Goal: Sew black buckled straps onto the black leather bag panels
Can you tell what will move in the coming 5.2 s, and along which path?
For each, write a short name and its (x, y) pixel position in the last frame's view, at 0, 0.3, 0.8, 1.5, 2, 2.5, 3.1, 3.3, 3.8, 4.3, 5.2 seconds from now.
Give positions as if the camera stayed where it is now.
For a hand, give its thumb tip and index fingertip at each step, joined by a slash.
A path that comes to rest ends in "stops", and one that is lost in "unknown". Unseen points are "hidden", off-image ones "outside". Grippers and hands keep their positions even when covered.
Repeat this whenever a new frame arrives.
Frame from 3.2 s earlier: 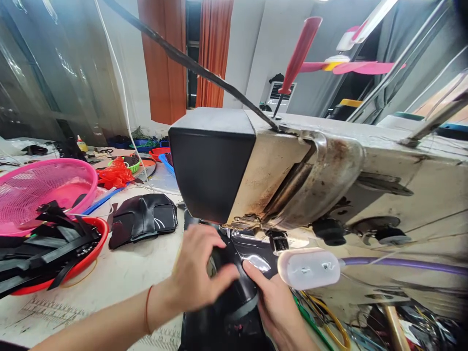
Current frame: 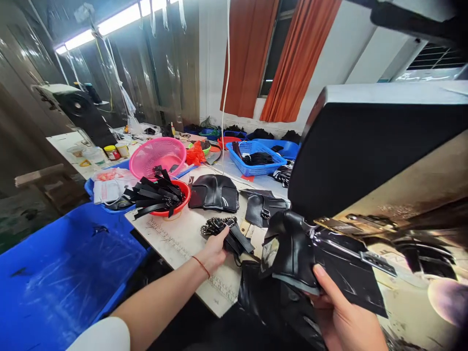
black leather bag panel: (311, 258) (313, 260) (310, 260) (322, 263) (323, 266) (322, 266) (318, 267) (317, 267) (317, 260) (316, 255) (321, 250)
bundle of black buckled straps: (228, 237) (231, 232) (240, 225) stops
black buckled strap: hidden hidden (244, 239) (287, 231) (291, 235) (292, 236) (291, 236) (291, 234) (289, 226) (287, 224) (288, 221)
left hand: (227, 227)/(231, 231) (226, 228)/(221, 255) (244, 243)/(249, 244) (298, 242)/(303, 236) (298, 240)/(306, 234) (300, 240)/(308, 235) (298, 240)/(307, 237) (299, 239)/(306, 237) (300, 233)/(307, 236) (297, 226)/(303, 228) (299, 255)/(301, 258)
right hand: (314, 268)/(325, 267) (314, 264)/(323, 263) (325, 270)/(320, 267) (335, 286)/(308, 295) (319, 277)/(305, 299) (316, 279)/(303, 293) (313, 279)/(298, 293) (312, 278)/(296, 290) (314, 266)/(302, 280) (308, 258)/(296, 272) (310, 248)/(307, 257)

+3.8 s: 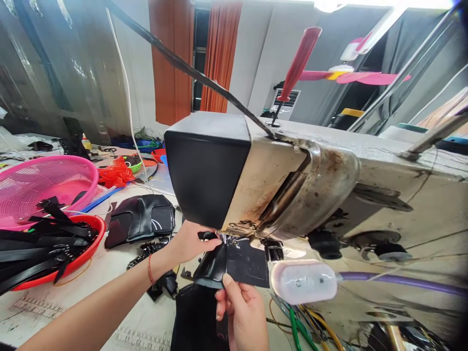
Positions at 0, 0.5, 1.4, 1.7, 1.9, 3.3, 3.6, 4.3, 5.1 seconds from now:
black leather bag panel: (230, 263) (229, 259) (229, 254) (230, 251) (231, 251) (206, 238) (204, 235) (197, 248) (188, 264)
black buckled strap: (209, 236) (207, 236) (202, 234) (202, 233) hidden hidden hidden hidden (178, 274)
left hand: (218, 240)/(223, 241) (214, 234)/(220, 234) (212, 268)/(215, 270) (211, 269)/(218, 269) (212, 265)/(218, 265) (215, 247)/(223, 246) (219, 249)/(222, 249) unknown
right hand: (225, 273)/(223, 289) (220, 267)/(216, 283) (219, 257)/(222, 264) (222, 261)/(220, 277) (221, 259)/(219, 272) (231, 278)/(224, 279) (247, 270)/(242, 269) (266, 261)/(272, 257) unknown

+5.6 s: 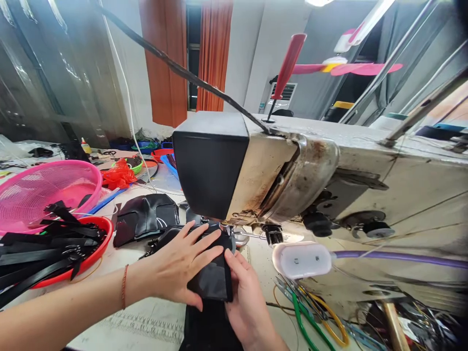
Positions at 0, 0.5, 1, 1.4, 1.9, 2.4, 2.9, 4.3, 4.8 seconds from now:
black leather bag panel: (211, 265) (209, 263) (209, 265) (206, 264) (209, 266) (228, 273) (237, 283) (244, 267) (243, 267)
black buckled strap: hidden hidden hidden hidden hidden (212, 292) (227, 292) (235, 280) (232, 274)
left hand: (203, 310)/(223, 249) (191, 292)/(221, 252) (200, 291)/(224, 242) (200, 288)/(223, 239) (206, 293)/(223, 238) (227, 319)/(229, 249) (240, 339)/(229, 254) (230, 282)/(237, 264) (223, 270)/(235, 257)
right hand: (227, 249)/(220, 245) (220, 261)/(212, 252) (225, 249)/(219, 242) (224, 250)/(216, 244) (226, 252)/(220, 243) (228, 273)/(231, 259) (244, 268)/(237, 266) (248, 256)/(245, 247) (254, 256)/(247, 243)

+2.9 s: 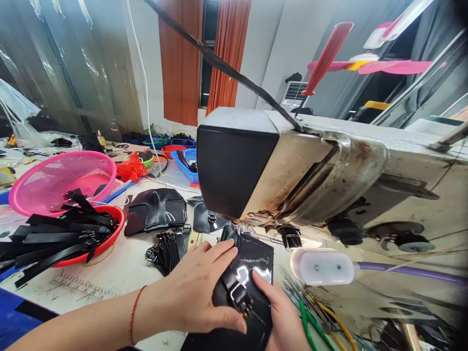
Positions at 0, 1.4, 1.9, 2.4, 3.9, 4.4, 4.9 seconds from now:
black leather bag panel: (245, 283) (252, 267) (252, 267) (245, 256) (249, 249) (250, 247) (247, 250)
black buckled strap: (235, 291) (243, 280) (240, 274) (231, 253) (228, 226) (228, 226) (226, 229)
left hand: (249, 340)/(238, 253) (237, 281)/(246, 264) (232, 269)/(244, 257) (225, 244)/(240, 241) (233, 241)/(241, 240) (234, 243)/(243, 241) (229, 259)/(238, 260)
right hand: (253, 268)/(245, 266) (258, 257)/(254, 247) (264, 257)/(256, 244) (256, 255)/(260, 263) unknown

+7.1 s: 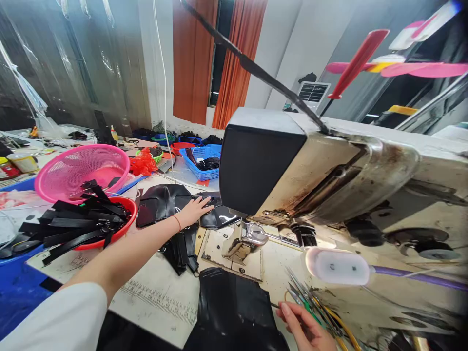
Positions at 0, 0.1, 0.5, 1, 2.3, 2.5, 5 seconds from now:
black leather bag panel: (234, 310) (234, 310) (239, 316) (241, 312) (255, 280) (255, 278) (253, 255)
left hand: (206, 205)/(214, 204) (205, 216)/(213, 214) (228, 288)/(217, 272) (224, 284)/(224, 266) (252, 238)/(247, 233) (253, 239)/(253, 234) unknown

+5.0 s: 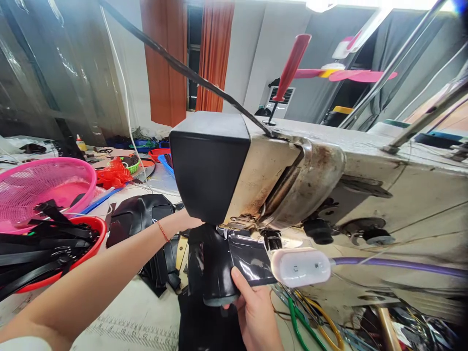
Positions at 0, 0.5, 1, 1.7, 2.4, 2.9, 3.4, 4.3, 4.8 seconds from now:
black leather bag panel: (230, 261) (231, 259) (231, 256) (234, 262) (234, 262) (231, 255) (234, 251) (232, 246) (232, 238)
black buckled strap: hidden hidden (169, 259) (218, 232) (219, 231) (217, 227) (218, 239) (198, 224) hidden
right hand: (232, 265)/(229, 271) (262, 255)/(251, 255) (284, 240)/(288, 246) (232, 265)/(231, 290) (231, 268)/(234, 302) (227, 260)/(222, 279) (241, 253)/(240, 274) (237, 272)/(225, 268) (235, 259)/(223, 254)

